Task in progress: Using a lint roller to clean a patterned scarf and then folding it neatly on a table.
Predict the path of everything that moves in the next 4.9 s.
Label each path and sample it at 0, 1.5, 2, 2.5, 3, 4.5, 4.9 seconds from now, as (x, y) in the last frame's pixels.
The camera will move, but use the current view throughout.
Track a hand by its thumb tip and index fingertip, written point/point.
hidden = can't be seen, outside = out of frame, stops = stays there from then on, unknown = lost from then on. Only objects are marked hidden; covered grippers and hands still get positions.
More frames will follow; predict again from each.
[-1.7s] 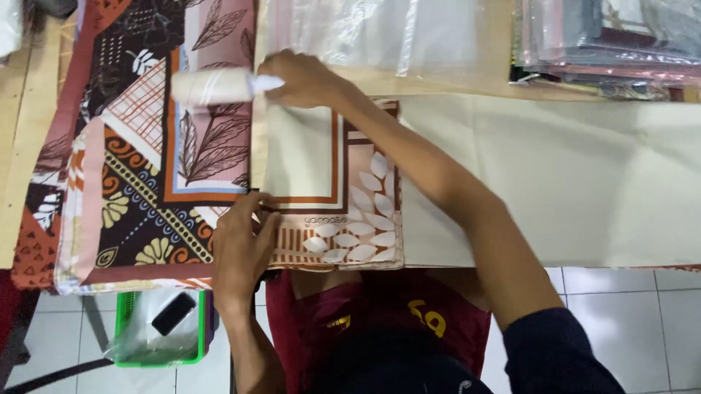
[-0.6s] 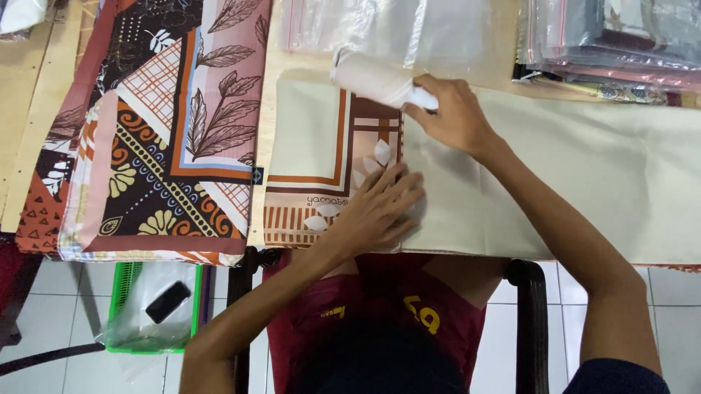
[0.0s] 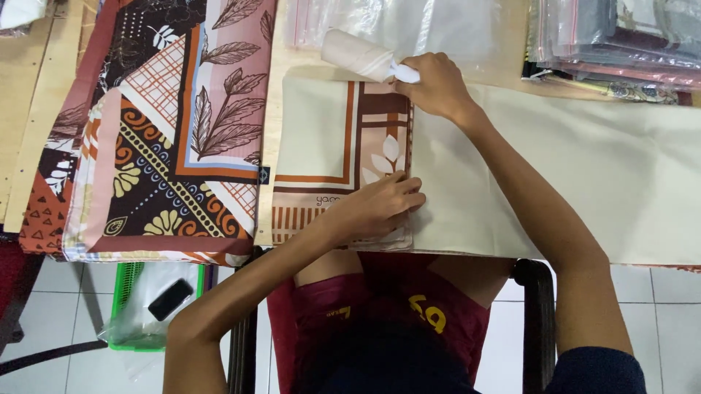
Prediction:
white lint roller: (372, 61) (317, 102) (362, 51) (454, 80) (445, 104) stops
cream scarf with brown leaf-patterned border: (498, 175) (498, 175) (498, 175) (486, 172) (459, 175) (466, 177) (470, 178)
left hand: (401, 209)/(411, 209) (357, 264)/(358, 207) (407, 261)/(418, 202) (365, 132)/(371, 137) (208, 75)/(184, 113) (363, 122)/(347, 133) (370, 132)/(355, 141)
right hand: (391, 84)/(398, 82) (350, 111)/(346, 101) (387, 76)/(380, 69) (473, 112)/(474, 93) (311, 156)/(313, 133) (315, 244)/(308, 225) (309, 266)/(302, 230)

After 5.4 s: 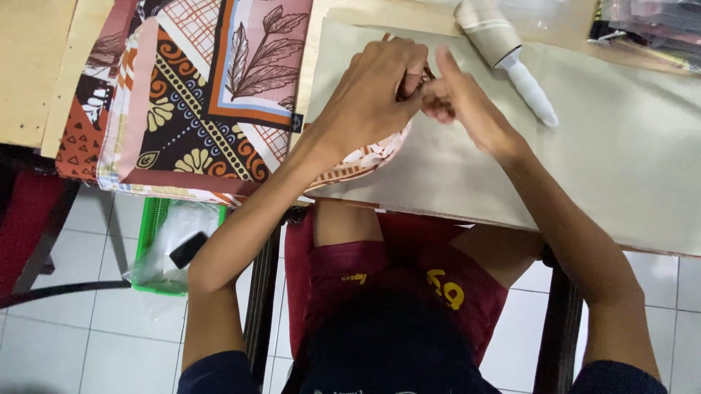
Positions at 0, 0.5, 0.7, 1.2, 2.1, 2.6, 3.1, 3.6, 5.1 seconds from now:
white lint roller: (504, 57) (504, 57) (504, 57) (504, 57) (506, 52) (453, 54) (365, 108) (353, 118) (421, 81)
cream scarf with brown leaf-patterned border: (520, 148) (524, 143) (522, 141) (522, 142) (542, 142) stops
left hand: (402, 95)/(404, 91) (388, 136)/(428, 122) (401, 168)/(421, 166) (437, 198)/(449, 196) (326, 201)/(322, 157) (328, 192)/(316, 170) (310, 191)/(315, 172) (325, 204)/(346, 177) (432, 239)/(463, 192)
right hand: (443, 48)/(423, 116) (465, 31)/(460, 10) (448, 33)/(443, 23) (456, 35)/(447, 29) (505, 119)/(542, 95) (485, 122)/(488, 109) (421, 145)/(426, 131) (409, 131)/(400, 109) (464, 105)/(460, 86)

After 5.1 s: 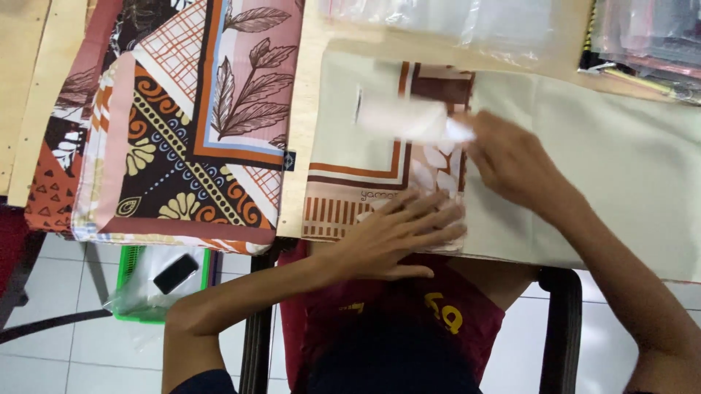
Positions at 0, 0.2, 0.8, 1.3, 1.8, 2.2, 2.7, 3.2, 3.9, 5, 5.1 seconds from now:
white lint roller: (422, 121) (430, 116) (475, 81) (448, 161) (436, 251) (356, 140) (362, 235) (359, 98) (623, 141) hidden hidden
left hand: (435, 277)/(466, 231) (427, 280)/(468, 236) (422, 196)/(435, 160) (451, 109)/(465, 98) (447, 102)/(464, 89) (373, 74)/(378, 75) (372, 59)/(371, 52) (390, 253)/(414, 221) (351, 150)/(323, 95) (324, 111)/(326, 105) (322, 109)/(328, 98)
right hand: (464, 141)/(460, 121) (471, 132)/(465, 116) (520, 115)/(512, 91) (498, 175)/(487, 161) (494, 264)/(472, 243) (407, 157)/(392, 137) (417, 239)/(396, 221) (403, 111)/(391, 94) (483, 157)/(497, 185) (590, 321)/(549, 344) (585, 306)/(543, 331)

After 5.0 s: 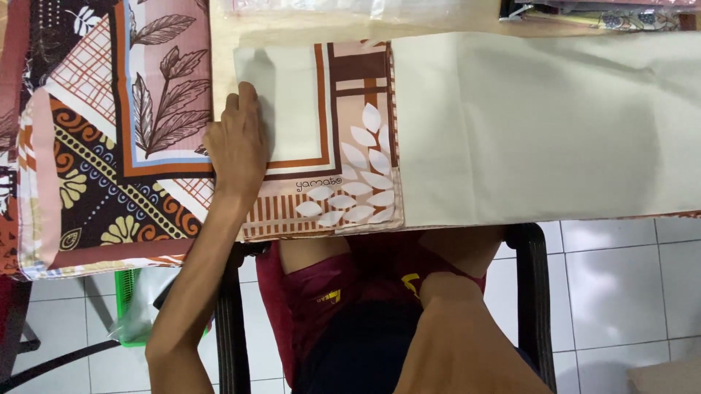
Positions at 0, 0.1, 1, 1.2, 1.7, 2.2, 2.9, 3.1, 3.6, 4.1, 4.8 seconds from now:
white lint roller: hidden hidden (406, 202) (427, 198) (424, 203) (436, 210) (406, 87) (452, 79) (419, 91) (419, 99) (424, 104)
left hand: (252, 114)/(253, 107) (249, 112)/(251, 100) (318, 157)/(302, 110) (390, 199)/(386, 146) (389, 195)/(387, 143) (391, 196)/(382, 144) (375, 102)/(375, 53) (377, 104)/(378, 50) stops
right hand: (470, 286)/(451, 313) (466, 270)/(444, 301) (411, 252)/(413, 240) (429, 249)/(427, 242) (427, 254)/(413, 257) (438, 261)/(426, 250) (412, 135)/(420, 118) (452, 121)/(462, 104) (421, 132)/(428, 119) (423, 144)/(427, 126) (424, 149)/(431, 132)

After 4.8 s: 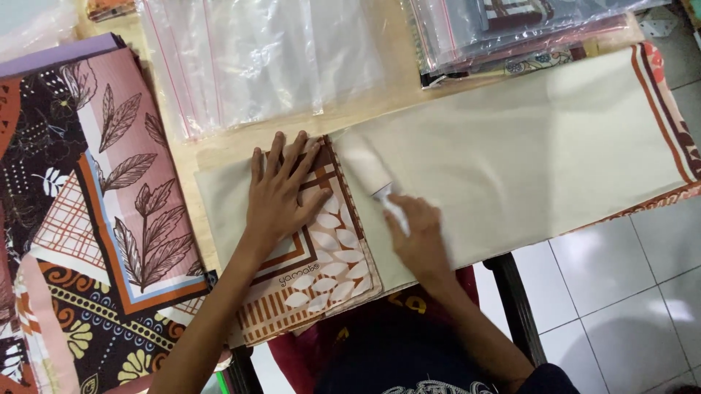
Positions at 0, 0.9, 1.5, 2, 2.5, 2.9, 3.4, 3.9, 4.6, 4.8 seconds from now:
white lint roller: (375, 177) (453, 148) (447, 133) (485, 135) (374, 178) (481, 124) (469, 169) (391, 251) (399, 261) (487, 237)
left hand: (333, 191)/(320, 143) (337, 195)/(320, 144) (336, 197)/(321, 145) (335, 197)/(321, 146) (336, 196)/(320, 145) (335, 196)/(320, 145) (337, 196)/(322, 145) (338, 194)/(322, 144) (371, 259)/(372, 193) (372, 261)/(373, 195)
right hand: (385, 215)/(387, 200) (452, 186)/(459, 173) (446, 176)/(456, 161) (486, 172)/(495, 157) (386, 215)/(387, 198) (481, 163)/(491, 150) (468, 208)/(477, 192) (404, 295)/(406, 279) (413, 307)/(415, 292) (484, 277)/(494, 264)

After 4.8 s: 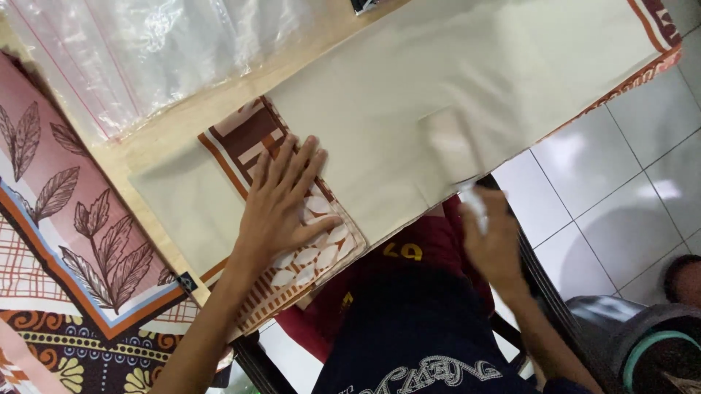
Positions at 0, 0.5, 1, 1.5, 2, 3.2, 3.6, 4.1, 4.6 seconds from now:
white lint roller: (460, 164) (433, 189) (392, 121) (286, 135) (253, 84) (235, 199) (161, 171) (146, 174) (222, 240)
left hand: (343, 221)/(325, 150) (343, 222)/(324, 153) (389, 288)/(392, 236) (367, 277)/(364, 235) (312, 262)/(279, 216) (306, 284)/(281, 243) (307, 290)/(279, 247) (165, 288)/(160, 287) (169, 186)/(173, 183)
right hand: (465, 207)/(473, 191) (444, 233)/(450, 218) (419, 166)/(427, 139) (318, 130)/(313, 115) (307, 124)/(300, 106) (284, 204)/(267, 183) (199, 159)/(179, 148) (198, 158)/(179, 147) (276, 221)/(240, 220)

